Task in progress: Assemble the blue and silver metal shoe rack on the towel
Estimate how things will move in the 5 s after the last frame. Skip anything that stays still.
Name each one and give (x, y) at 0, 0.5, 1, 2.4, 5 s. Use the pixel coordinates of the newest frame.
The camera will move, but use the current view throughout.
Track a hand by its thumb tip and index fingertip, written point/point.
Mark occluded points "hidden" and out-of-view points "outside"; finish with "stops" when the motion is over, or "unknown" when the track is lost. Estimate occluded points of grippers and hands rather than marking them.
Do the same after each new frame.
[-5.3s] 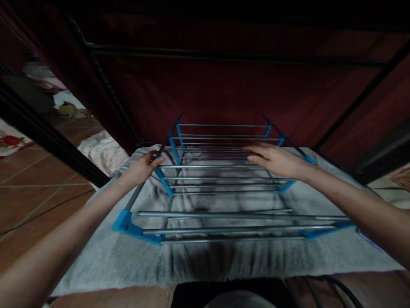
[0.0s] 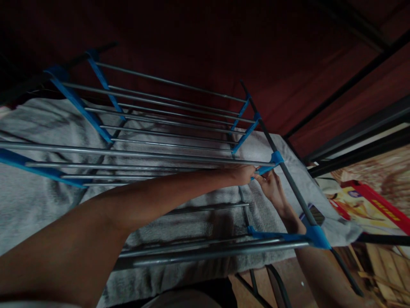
blue and silver metal shoe rack: (176, 164) (174, 163) (170, 164) (174, 162) (120, 207)

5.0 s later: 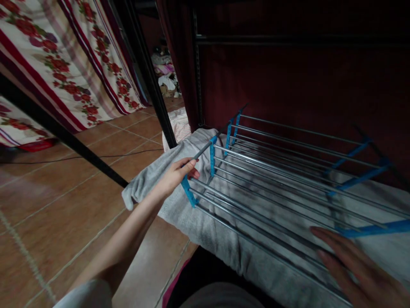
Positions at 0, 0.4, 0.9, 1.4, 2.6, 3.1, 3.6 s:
blue and silver metal shoe rack: (279, 184) (280, 183) (280, 183) (280, 184) (288, 186) (289, 178) (289, 184)
right hand: (327, 264)/(301, 241) (289, 246)/(280, 229) (290, 248)/(279, 231) (293, 248)/(283, 230) (286, 238)/(279, 227) (275, 230)/(284, 233) (279, 232)/(284, 235)

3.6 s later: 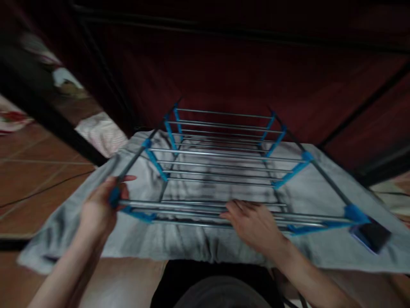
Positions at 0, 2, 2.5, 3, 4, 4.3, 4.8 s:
blue and silver metal shoe rack: (224, 169) (234, 168) (241, 167) (238, 163) (232, 164) stops
right hand: (224, 216)/(229, 216) (221, 214)/(229, 211) (229, 217)/(230, 203) outside/(389, 212) (361, 198)/(342, 203) (353, 199)/(340, 202) (348, 200)/(337, 203)

